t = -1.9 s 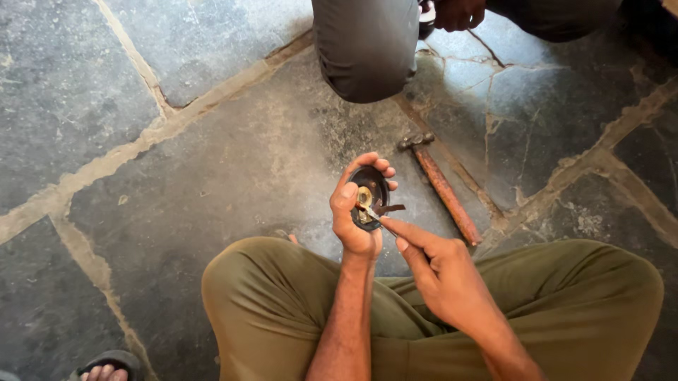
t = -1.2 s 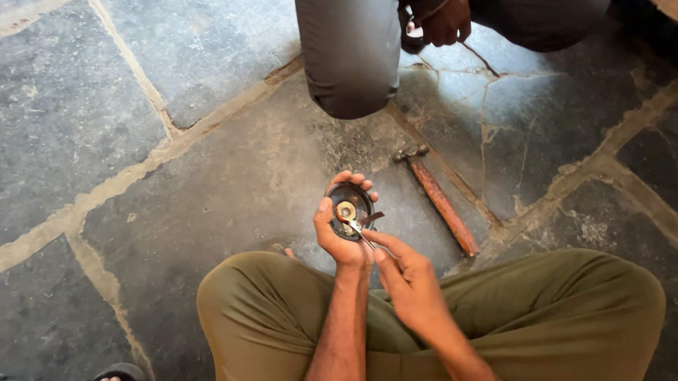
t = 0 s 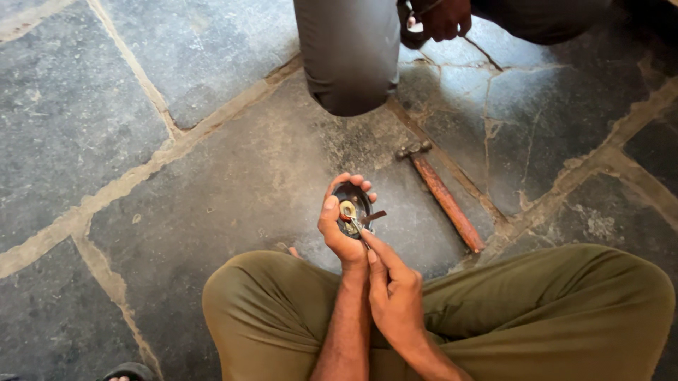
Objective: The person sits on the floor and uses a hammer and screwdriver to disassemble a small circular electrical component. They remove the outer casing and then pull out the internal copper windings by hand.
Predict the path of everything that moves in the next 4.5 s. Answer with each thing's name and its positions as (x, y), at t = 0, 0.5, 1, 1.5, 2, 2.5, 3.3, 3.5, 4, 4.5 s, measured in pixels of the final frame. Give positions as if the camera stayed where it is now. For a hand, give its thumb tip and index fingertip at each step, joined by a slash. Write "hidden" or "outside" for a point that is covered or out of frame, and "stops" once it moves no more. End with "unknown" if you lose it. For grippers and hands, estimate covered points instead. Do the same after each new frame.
round black electrical component: (352, 211) (365, 205) (388, 212) (376, 228) (387, 230) (388, 230) (393, 226) (395, 224) (392, 220) (401, 236)
thin metal rod tool: (361, 232) (414, 219) (431, 230) (420, 205) (408, 210) (410, 209) hidden hidden hidden (430, 219)
left hand: (331, 203)/(346, 179) (344, 183)/(358, 174) (397, 218)/(397, 194) (370, 247)/(371, 200) (375, 256)/(384, 216) (375, 256)/(393, 214) (376, 247)/(399, 211) (381, 245)/(401, 209) (395, 254)/(400, 205) (394, 258)/(398, 218)
right hand: (373, 253)/(367, 234) (416, 244)/(420, 227) (441, 227)/(443, 217) (431, 192)/(432, 176) (422, 197)/(423, 181) (425, 195)/(421, 183) (414, 210)/(406, 196) (419, 216)/(412, 196) (418, 220)/(409, 202) (443, 208)/(439, 190)

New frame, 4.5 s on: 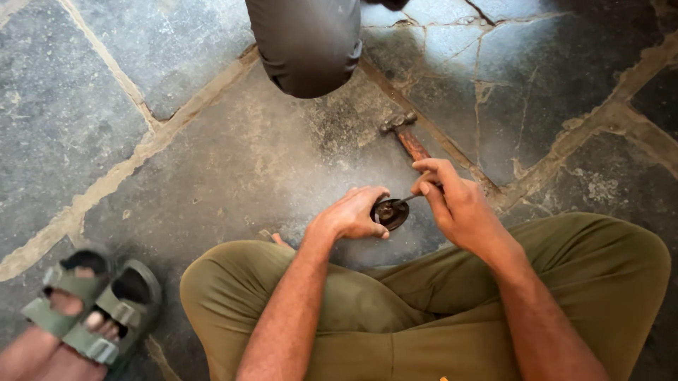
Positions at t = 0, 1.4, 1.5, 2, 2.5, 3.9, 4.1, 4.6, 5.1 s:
round black electrical component: (390, 214) (388, 198) (387, 198) (390, 199) (391, 197) (371, 180) stops
thin metal rod tool: (411, 197) (395, 195) (394, 193) (398, 192) (403, 186) (372, 147) (376, 144) (374, 146) (361, 141)
wooden-handled hammer: (417, 152) (417, 152) (417, 152) (417, 152) (417, 152) (445, 133) (430, 144) (428, 133) (422, 130)
left hand: (384, 237)/(387, 195) (377, 200)/(391, 187) (373, 199)/(389, 185) (378, 202)/(395, 183) (378, 198)/(396, 183) (376, 163)/(371, 157) (378, 162)/(372, 157) (379, 160)/(373, 154) (373, 156)/(367, 148)
right hand: (424, 184)/(419, 165) (413, 202)/(409, 190) (414, 203)/(406, 191) (416, 200)/(407, 188) (414, 188)/(411, 178) (446, 169)/(456, 136) (439, 182)/(453, 125) (434, 157)/(445, 104) (426, 161)/(438, 120)

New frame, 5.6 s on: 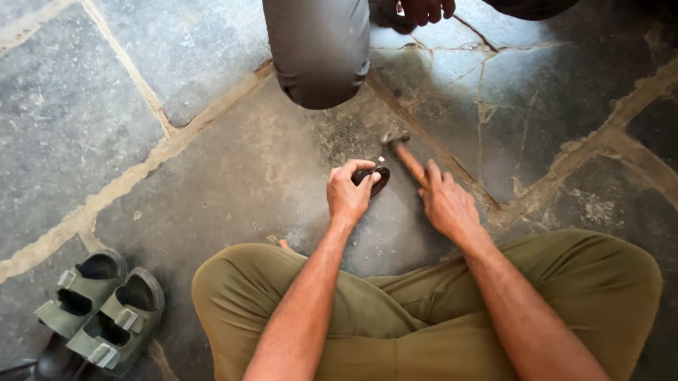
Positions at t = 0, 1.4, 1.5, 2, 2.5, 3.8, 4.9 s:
round black electrical component: (373, 180) (360, 182) (361, 184) (353, 182) (354, 181) (358, 191) (367, 194)
thin metal rod tool: (377, 166) (394, 205) (394, 203) hidden hidden (400, 187) (399, 188)
left hand: (377, 172)/(370, 162) (355, 166)/(350, 175) (350, 166)/(347, 173) (342, 150)/(325, 156) (357, 168)/(328, 149) (352, 188)/(356, 174) (362, 172)/(360, 172)
right hand: (416, 188)/(428, 155) (417, 225)/(419, 223) (414, 224)/(415, 219) (412, 211)/(410, 194) (414, 218)/(405, 198) (418, 187)/(414, 178) (420, 178)/(417, 182)

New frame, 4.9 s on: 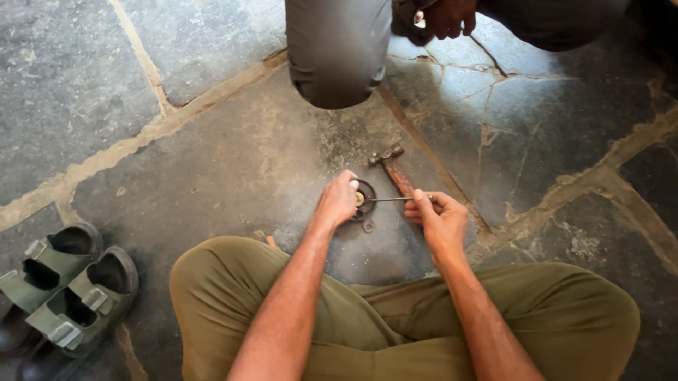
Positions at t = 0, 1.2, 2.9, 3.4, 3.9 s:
round black electrical component: (361, 200) (353, 207) (369, 212) (366, 214) (362, 216)
thin metal rod tool: (394, 199) (380, 210) (379, 225) hidden hidden
left hand: (358, 177)/(357, 177) (367, 174)/(362, 180) (382, 188)/(350, 178) unknown
right hand: (417, 191)/(412, 195) (401, 225)/(407, 224) (370, 213)/(364, 199) unknown

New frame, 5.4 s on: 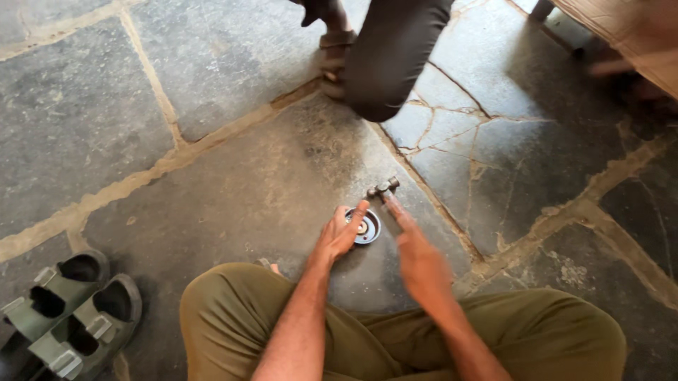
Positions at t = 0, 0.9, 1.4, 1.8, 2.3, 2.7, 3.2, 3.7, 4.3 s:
round black electrical component: (362, 226) (366, 208) (369, 204) (374, 206) (337, 224) (346, 224) (339, 232) stops
thin metal rod tool: hidden (417, 216) (407, 224) (402, 222) (401, 228) (401, 230) (394, 244) stops
green-handled screwdriver: hidden hidden hidden hidden hidden hidden hidden outside (324, 32)
left hand: (368, 201)/(353, 210) (348, 187)/(375, 206) (337, 188)/(373, 214) (346, 190)/(375, 219) (355, 186)/(347, 208) (370, 227)/(325, 207) (267, 147)/(264, 146) (232, 49)/(200, 39) (289, 34)/(308, 30)
right hand: (407, 240)/(404, 217) (428, 227)/(431, 219) (396, 243)/(398, 231) (393, 244)/(393, 230) (399, 238)/(396, 222) (395, 259)/(388, 227) (383, 258)/(391, 217) (379, 256)/(390, 214) (387, 229)/(408, 191)

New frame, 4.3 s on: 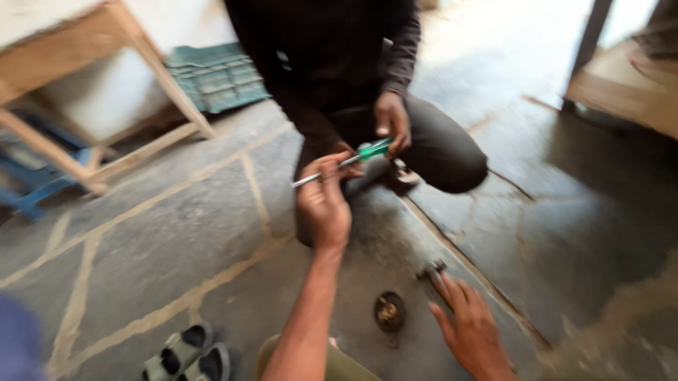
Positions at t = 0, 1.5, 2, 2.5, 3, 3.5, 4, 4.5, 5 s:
green-handled screwdriver: (355, 159) (451, 360) (428, 342) outside outside (464, 291) (451, 310) (449, 315) (454, 325)
left hand: (329, 165)/(342, 160) (397, 298)/(396, 294) (419, 341)/(433, 312) outside unknown
right hand: (429, 304)/(441, 267) outside/(463, 362) (454, 365)/(453, 328) outside (584, 370)/(604, 370) (554, 275)/(539, 274) (523, 298)/(510, 297) (508, 300)/(499, 303) (495, 305)/(488, 312)

